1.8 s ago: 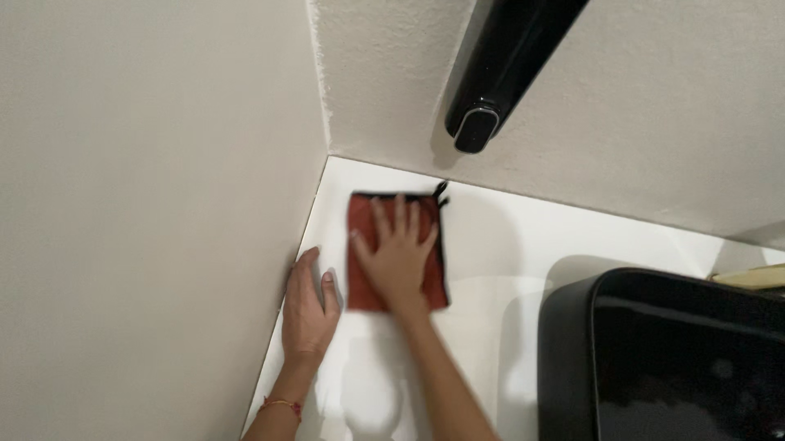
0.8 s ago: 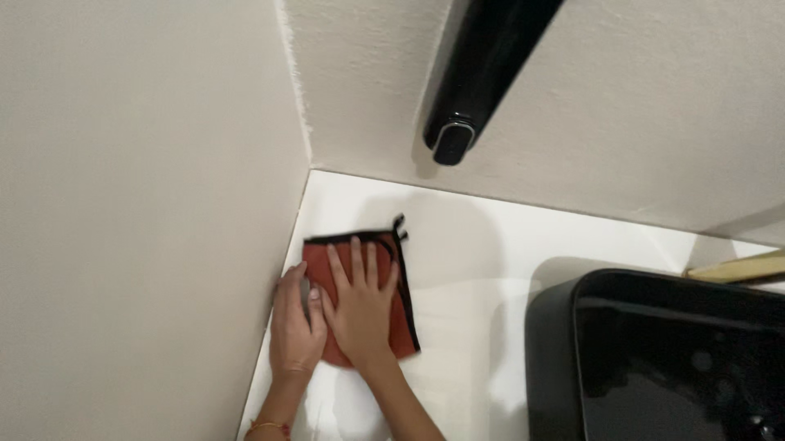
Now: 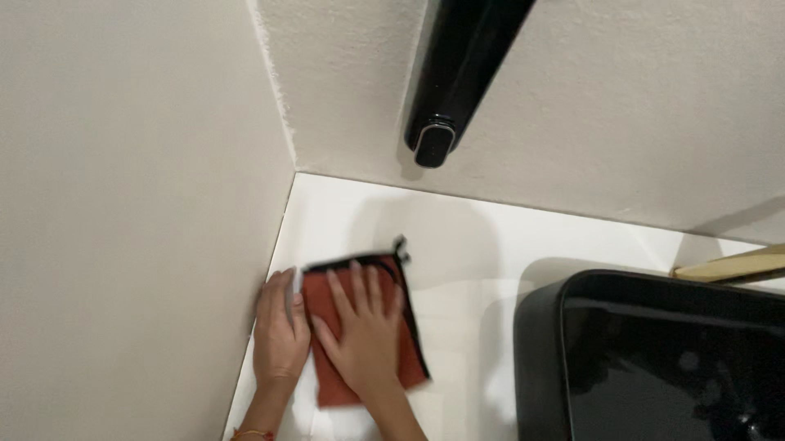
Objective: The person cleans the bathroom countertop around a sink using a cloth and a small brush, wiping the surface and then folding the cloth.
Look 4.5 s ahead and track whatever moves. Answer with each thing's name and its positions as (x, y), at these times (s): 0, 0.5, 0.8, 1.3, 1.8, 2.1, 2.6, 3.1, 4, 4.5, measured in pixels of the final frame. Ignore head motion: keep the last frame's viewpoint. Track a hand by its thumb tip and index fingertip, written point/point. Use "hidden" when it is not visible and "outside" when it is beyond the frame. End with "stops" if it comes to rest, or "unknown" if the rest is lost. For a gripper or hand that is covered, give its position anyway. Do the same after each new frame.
red cloth with black trim: (364, 331) (374, 252) (388, 334) (343, 272) (325, 234) (326, 233) (319, 319) (338, 229) (326, 268) (328, 263)
left hand: (297, 291)/(289, 267) (297, 287)/(288, 266) (294, 286)/(288, 266) (299, 290)/(285, 265) (315, 293)/(274, 268) (305, 293)/(279, 267) (287, 356)/(283, 324) (317, 365)/(309, 336) (312, 357)/(286, 331) (308, 361)/(299, 336)
right hand: (315, 318)/(334, 273) (332, 236)/(359, 202) (337, 319)/(357, 271) (304, 258)/(326, 221) (296, 214)/(299, 186) (297, 214)/(304, 186) (277, 304)/(287, 267) (305, 207)/(319, 181) (293, 246)/(304, 217) (289, 243)/(304, 215)

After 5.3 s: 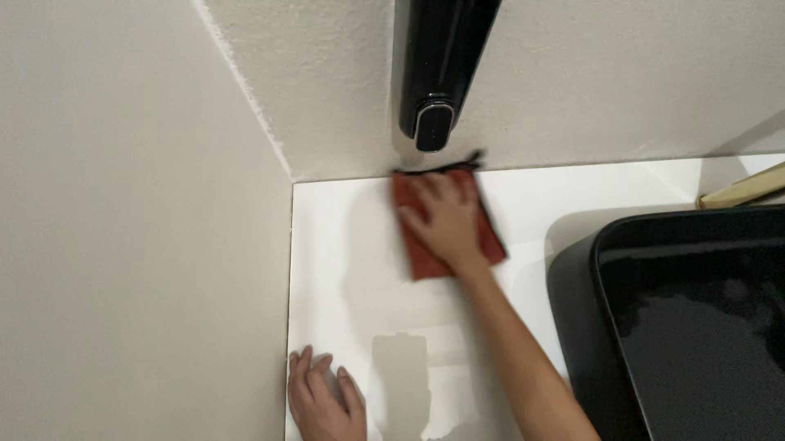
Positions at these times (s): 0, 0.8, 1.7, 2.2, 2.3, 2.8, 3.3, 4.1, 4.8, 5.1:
red cloth with black trim: (445, 222) (371, 232) (477, 225) (380, 258) (362, 276) (462, 259) (440, 353) (381, 328) (433, 234) (483, 232)
left hand: (340, 372)/(324, 358) (340, 373)/(326, 363) (343, 379)/(327, 370) (350, 367)/(326, 365) (346, 369)/(321, 358) (353, 367)/(323, 351) (347, 376)/(317, 348) (348, 374)/(314, 352) (336, 377)/(308, 356) (348, 371)/(308, 351)
right hand: (404, 211)/(415, 178) (330, 233)/(340, 194) (432, 212)/(455, 177) (340, 252)/(362, 210) (319, 275)/(335, 227) (412, 246)/(447, 207) (387, 355)/(409, 292) (356, 321)/(334, 283) (405, 220)/(417, 192) (453, 205)/(478, 181)

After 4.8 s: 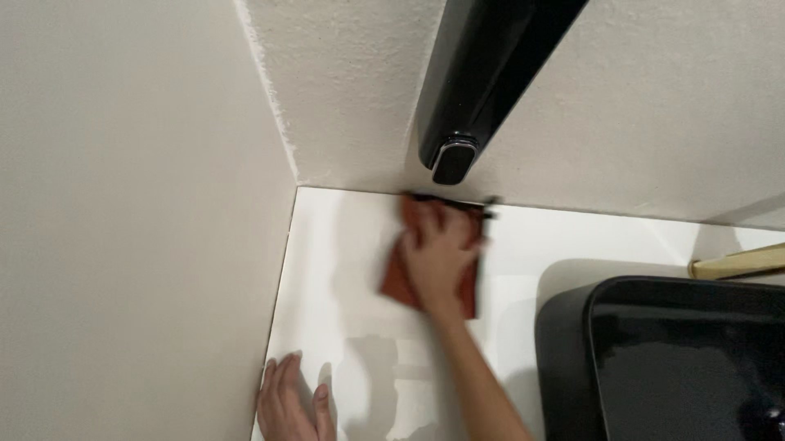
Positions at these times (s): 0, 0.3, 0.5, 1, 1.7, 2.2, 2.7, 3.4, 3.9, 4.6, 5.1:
red cloth with black trim: (435, 255) (484, 260) (387, 245) (353, 254) (420, 250) (460, 339) outside (338, 298) (465, 396) (342, 297) (392, 370)
left hand: (318, 385)/(292, 358) (331, 381)/(293, 353) (329, 381)/(287, 350) (329, 372)/(286, 347) (316, 375)/(279, 352) (318, 372)/(284, 351) (320, 375)/(293, 354) (321, 372)/(282, 349) (314, 378)/(294, 356) (315, 379)/(291, 356) outside/(304, 409)
right hand: (410, 236)/(426, 210) (459, 229)/(487, 209) (355, 228)/(373, 197) (320, 243)/(324, 215) (386, 229)/(414, 200) (418, 313)/(476, 282) outside/(462, 431) (295, 293)/(315, 250) (426, 374)/(459, 332) (296, 294)/(319, 249) (348, 373)/(365, 319)

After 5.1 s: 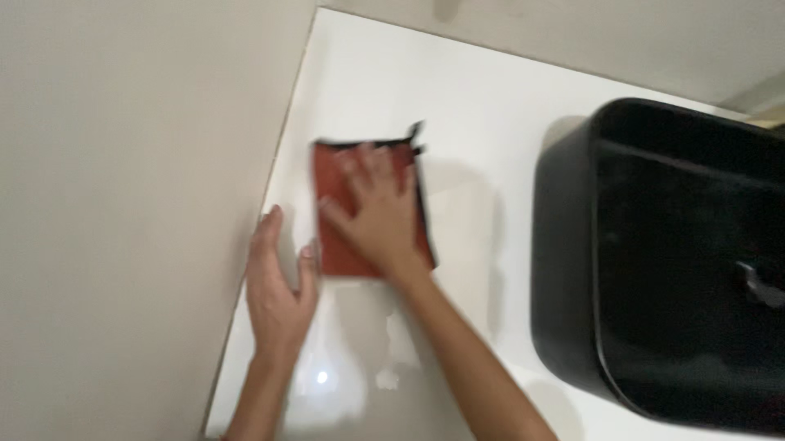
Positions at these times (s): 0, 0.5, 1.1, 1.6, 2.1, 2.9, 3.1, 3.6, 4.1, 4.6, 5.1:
red cloth with black trim: (370, 208) (364, 247) (448, 258) (292, 367) (291, 406) (489, 416) (492, 428) (481, 355) (461, 219) (443, 133) (448, 129)
left hand: (303, 248)/(275, 212) (287, 266)/(273, 228) (289, 281)/(278, 243) (275, 343)/(281, 299) (278, 398)/(273, 348) (469, 403)/(464, 359) (479, 406)/(468, 363) (470, 332)/(456, 290) (450, 199)/(439, 162) (437, 110)/(426, 78) (449, 109)/(440, 77)
right hand: (324, 206)/(346, 154) (320, 236)/(353, 191) (405, 241)/(440, 203) (241, 378)/(270, 309) (248, 413)/(265, 341) (485, 395)/(516, 351) (491, 398)/(518, 355) (488, 329)/(502, 294) (466, 193)/(478, 169) (452, 100)/(459, 84) (456, 104)/(466, 79)

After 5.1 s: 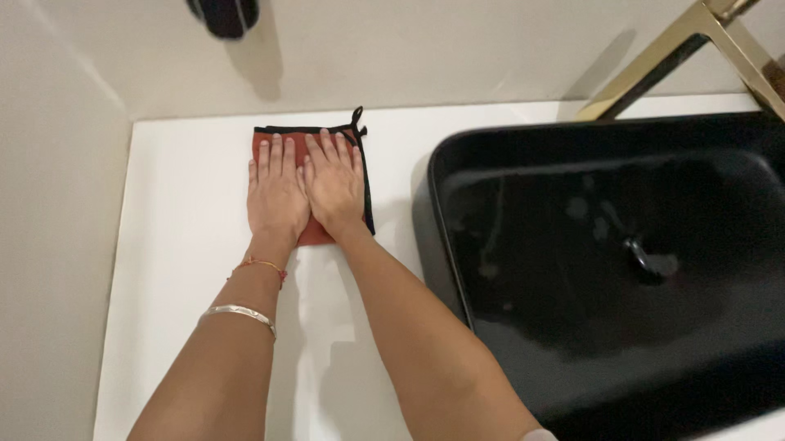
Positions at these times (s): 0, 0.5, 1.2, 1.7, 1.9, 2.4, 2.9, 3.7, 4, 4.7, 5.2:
red cloth with black trim: (312, 185) (331, 363) outside (322, 356) (294, 292) (245, 195) (243, 180) (274, 337) (274, 386) (250, 334) (185, 224)
left hand: (302, 168)/(287, 142) (317, 345)/(296, 308) (329, 440)/(309, 397) (306, 340)/(290, 302) (280, 277)/(263, 245) (233, 179)/(217, 152) (228, 161)/(209, 134) (257, 327)/(236, 291) (259, 376)/(234, 340) (233, 320)/(210, 286) (170, 204)/(147, 178)
right hand: (307, 162)/(312, 137) (323, 342)/(328, 303) (334, 440)/(338, 390) (313, 332)/(316, 290) (286, 271)/(289, 233) (238, 173)/(240, 142) (234, 152)/(241, 130) (264, 319)/(271, 278) (265, 366)/(272, 323) (238, 315)/(246, 272) (170, 202)/(180, 165)

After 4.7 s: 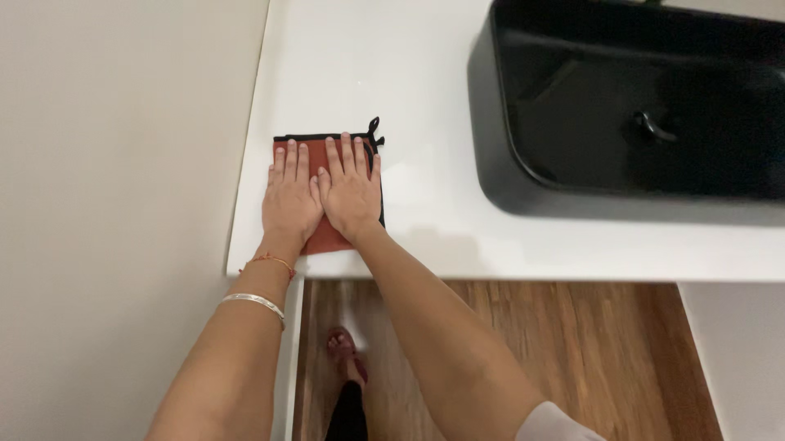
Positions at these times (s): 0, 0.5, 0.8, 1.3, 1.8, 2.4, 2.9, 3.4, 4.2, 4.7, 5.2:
red cloth with black trim: (326, 194) (282, 97) (276, 41) (282, 40) (295, 148) (309, 221) (311, 192) (288, 83) (282, 32) (321, 83) (303, 135)
left hand: (315, 177)/(301, 146) (273, 77)/(256, 52) (269, 22)/(253, 1) (273, 19)/outside (287, 132)/(273, 106) (296, 206)/(282, 179) (302, 174)/(286, 149) (282, 63)/(262, 42) (275, 18)/outside (304, 70)/(298, 45) (241, 82)/(232, 63)
right hand: (322, 172)/(332, 139) (276, 71)/(287, 42) (269, 10)/outside (275, 15)/outside (290, 128)/(295, 99) (301, 203)/(309, 170) (302, 171)/(308, 140) (279, 55)/(286, 29) outside (303, 69)/(311, 38) (267, 146)/(297, 92)

